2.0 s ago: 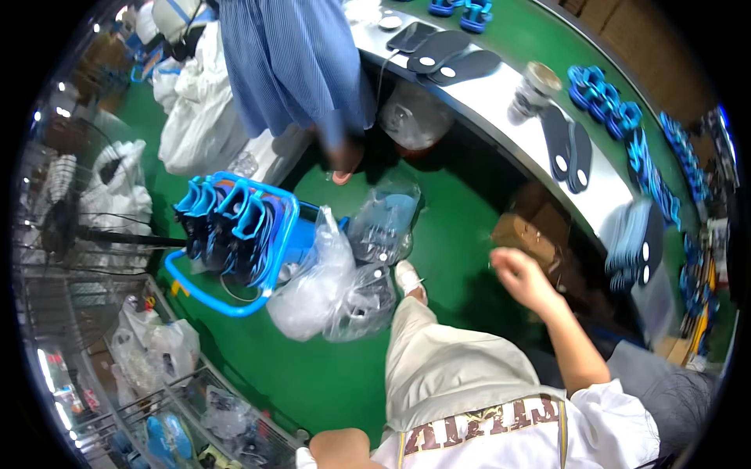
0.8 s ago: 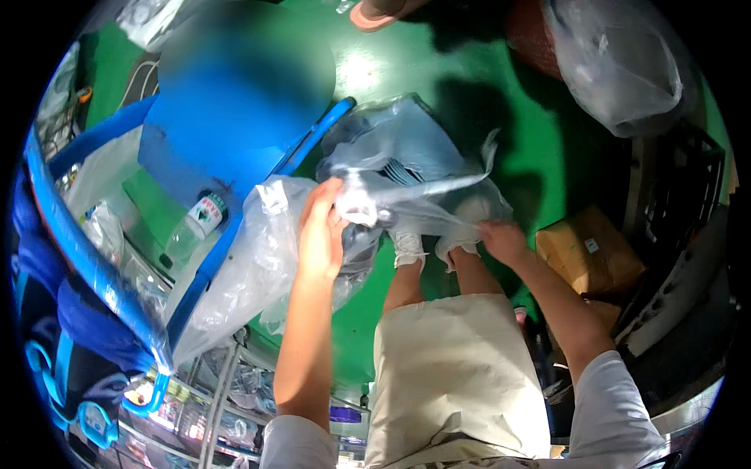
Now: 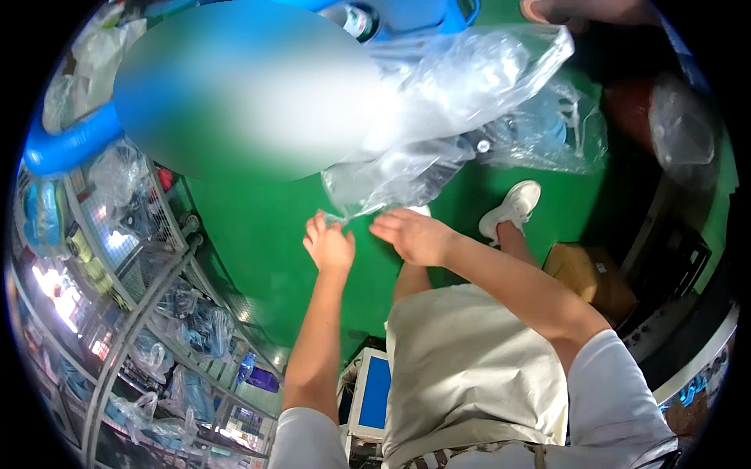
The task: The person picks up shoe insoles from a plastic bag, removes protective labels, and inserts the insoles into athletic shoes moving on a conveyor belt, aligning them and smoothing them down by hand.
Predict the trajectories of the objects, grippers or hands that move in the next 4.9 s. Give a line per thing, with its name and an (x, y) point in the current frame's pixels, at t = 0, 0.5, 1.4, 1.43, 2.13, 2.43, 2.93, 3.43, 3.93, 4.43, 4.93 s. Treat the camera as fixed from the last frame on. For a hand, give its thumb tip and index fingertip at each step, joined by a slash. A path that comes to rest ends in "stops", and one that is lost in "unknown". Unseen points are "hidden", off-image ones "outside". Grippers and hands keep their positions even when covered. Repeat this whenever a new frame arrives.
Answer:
clear plastic bag of black insoles: (393, 176) (386, 195) (420, 185) (421, 183) (411, 206) (426, 182) (437, 172) (466, 177) stops
stack of black and blue insoles: hidden hidden hidden hidden hidden (402, 179) (400, 175) (388, 189) (396, 210) (422, 337) hidden
stack of black and blue insoles: hidden hidden hidden hidden hidden hidden (428, 194) (421, 205) (420, 214) (456, 311) (632, 453)
left hand: (352, 235)/(332, 218) (323, 279)/(323, 273) (405, 172)/(392, 163) (405, 166)/(389, 155) (392, 173)/(379, 160) (410, 179)/(395, 166) (405, 168)/(402, 165) (389, 162)/(396, 188) (407, 181)/(412, 203) (423, 412)/(426, 344) unknown
right hand: (397, 241)/(377, 225) (446, 170)/(449, 168) (439, 183)/(439, 177) (443, 180)/(444, 172) (441, 177)/(448, 172) (431, 189)/(438, 172) (441, 178)/(434, 174) (447, 194)/(440, 181) (465, 215)/(435, 212) (499, 436)/(551, 334) unknown

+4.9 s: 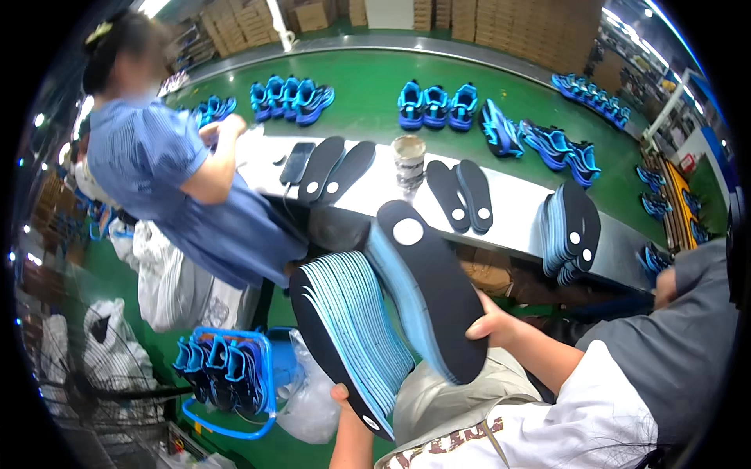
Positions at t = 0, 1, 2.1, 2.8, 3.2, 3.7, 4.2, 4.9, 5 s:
stack of black and blue insoles: (350, 334) (358, 330) (526, 161) (530, 153) (523, 159) (555, 189) (571, 194) (579, 115) (579, 115)
stack of black and blue insoles: (428, 291) (483, 233) (461, 217) (461, 217) (471, 204) (504, 214) (530, 221) (553, 171) (553, 171)
left hand: (335, 392)/(362, 332) (362, 345)/(353, 352) (537, 184)/(498, 182) (447, 188)/(446, 217) (460, 173)/(484, 185) (490, 189)/(499, 205) (516, 203)/(519, 225) (427, 124)/(427, 113) (414, 116)/(416, 106)
right hand: (468, 335)/(443, 271) (482, 181)/(462, 202) (552, 174)/(525, 177) (535, 173)/(521, 178) (521, 186)/(508, 191) (568, 203)/(540, 207) (585, 213)/(560, 216) (507, 147)/(521, 158) (500, 133)/(514, 139)

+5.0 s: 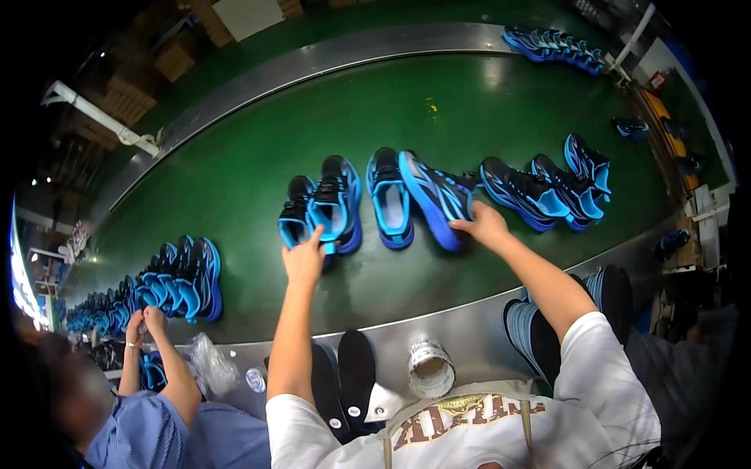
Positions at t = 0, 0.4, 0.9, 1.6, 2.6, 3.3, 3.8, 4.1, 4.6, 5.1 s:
black and blue athletic shoe: (298, 216) (311, 197) (436, 226) (450, 237) (435, 234) (429, 236) (426, 242) (419, 238) (408, 236) (426, 232)
black and blue athletic shoe: (337, 205) (347, 189) (468, 211) (456, 200) stops
black and blue athletic shoe: (388, 198) (393, 191) (498, 196) stops
black and blue athletic shoe: (437, 199) (432, 174) (516, 180) stops
black insole with white sticker: hidden hidden hidden (565, 341) (460, 234) (458, 234) (459, 237) (453, 236) (442, 245) (453, 237)
left hand: (325, 247)/(319, 227) (356, 232)/(355, 218) (497, 257)/(487, 234) (434, 210)/(422, 199) (432, 198)/(431, 208) (436, 200)/(431, 209) (433, 204)/(429, 214) (424, 207)/(423, 211) (427, 227)/(419, 213) (324, 184)/(330, 170)
right hand: (453, 224)/(473, 219) (414, 232)/(399, 186) (582, 279)/(586, 260) (575, 382)/(580, 356) (477, 245)/(479, 244) (474, 248)/(477, 242) (463, 242)/(456, 235) (460, 249)/(460, 243) (447, 284)/(462, 266) (458, 276)/(460, 257)

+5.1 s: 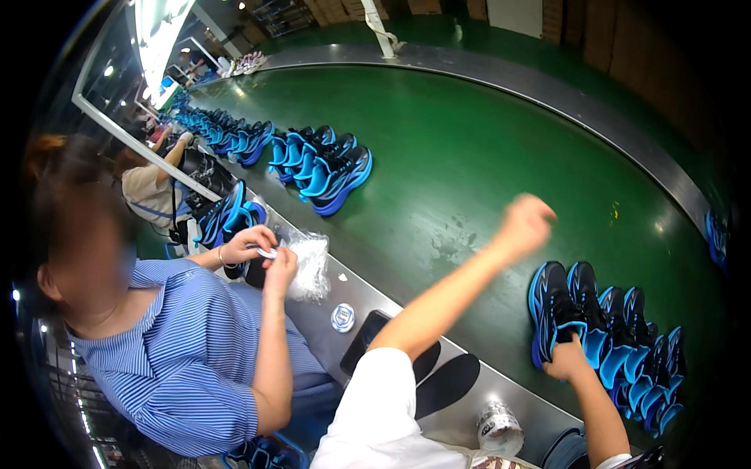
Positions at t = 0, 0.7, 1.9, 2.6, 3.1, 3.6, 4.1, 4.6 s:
black and blue athletic shoe: (552, 314) (551, 314) (513, 277) (508, 273) stops
black and blue athletic shoe: (587, 311) (587, 311) (587, 311) (562, 324) stops
black insole with white sticker: (566, 334) (565, 336) (519, 286) (511, 278) stops
black insole with white sticker: hidden hidden outside (618, 458) (567, 335) (566, 338) (552, 336) (564, 348)
black insole with white sticker: hidden hidden hidden (581, 440) (563, 410) stops
left hand: (538, 218)/(549, 213) (342, 221)/(324, 198) (502, 250)/(514, 236) (584, 295)/(574, 285) (585, 314)/(574, 302) (577, 314)/(566, 306) (574, 317)/(566, 311) (573, 328)/(583, 313)
right hand: (545, 366)/(556, 353) (542, 366)/(557, 357) outside outside (569, 357)/(571, 354) (568, 369)/(569, 365) (560, 358)/(560, 353) (558, 378)/(564, 378)

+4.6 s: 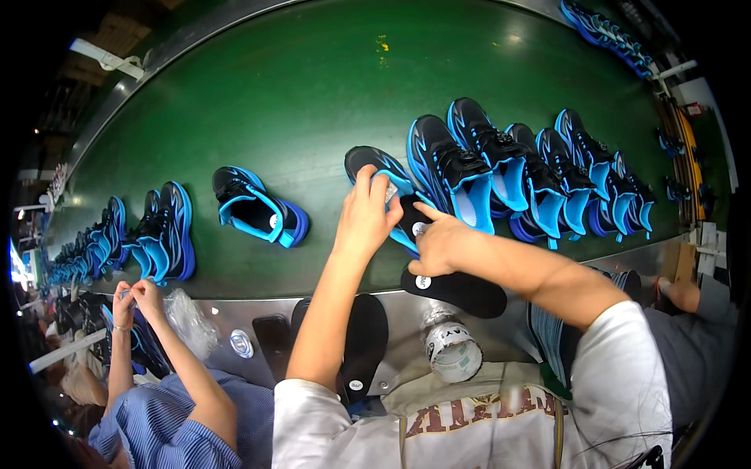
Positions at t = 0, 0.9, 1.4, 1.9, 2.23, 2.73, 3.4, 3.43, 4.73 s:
black and blue athletic shoe: (385, 193) (355, 195) (365, 195) (350, 196) stops
black and blue athletic shoe: (449, 171) (449, 171) (449, 171) (446, 182) (453, 208) (451, 208) (444, 208) (444, 208) (483, 214)
black insole with white sticker: (412, 219) (352, 196) (369, 203) (372, 212) stops
black insole with white sticker: (455, 291) (466, 288) (537, 299) (505, 220) (511, 220) (466, 212) (459, 211) (458, 211) (492, 230)
left hand: (391, 199)/(386, 178) (319, 169)/(313, 160) (340, 180)/(332, 184) (460, 172)/(443, 142) (452, 169)/(435, 183) (457, 181)/(444, 195) (455, 185)/(444, 205) (455, 185)/(444, 205) (466, 212)/(461, 205)
right hand: (415, 262)/(434, 250) (478, 304)/(461, 268) (543, 301)/(544, 281) (511, 232)/(510, 224) (522, 266)/(533, 238) (480, 236)/(478, 232) (465, 233)/(465, 230) (465, 232)/(465, 229) (518, 278)/(519, 261)

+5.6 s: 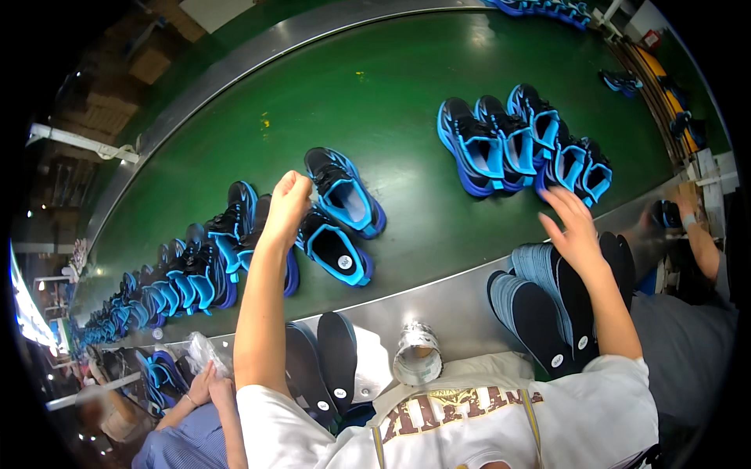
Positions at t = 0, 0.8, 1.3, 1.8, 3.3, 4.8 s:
black and blue athletic shoe: (345, 191) (432, 210) (425, 203) (427, 203) (414, 208) (418, 214)
black and blue athletic shoe: (471, 147) (471, 147) (471, 147) (471, 147) (471, 147) (475, 176)
black insole with white sticker: hidden (536, 260) (447, 212) (445, 214) (428, 218) (429, 231)
left hand: (312, 180)/(305, 188) (425, 177)/(410, 195) (431, 185)/(417, 201) (432, 184)/(422, 203) (401, 201)/(396, 199) (470, 146)/(466, 169)
right hand: (545, 225)/(548, 195) (552, 262)/(550, 261) (461, 233)/(460, 220) (452, 224)/(453, 219) (465, 259)/(461, 245) (499, 204)/(499, 202)

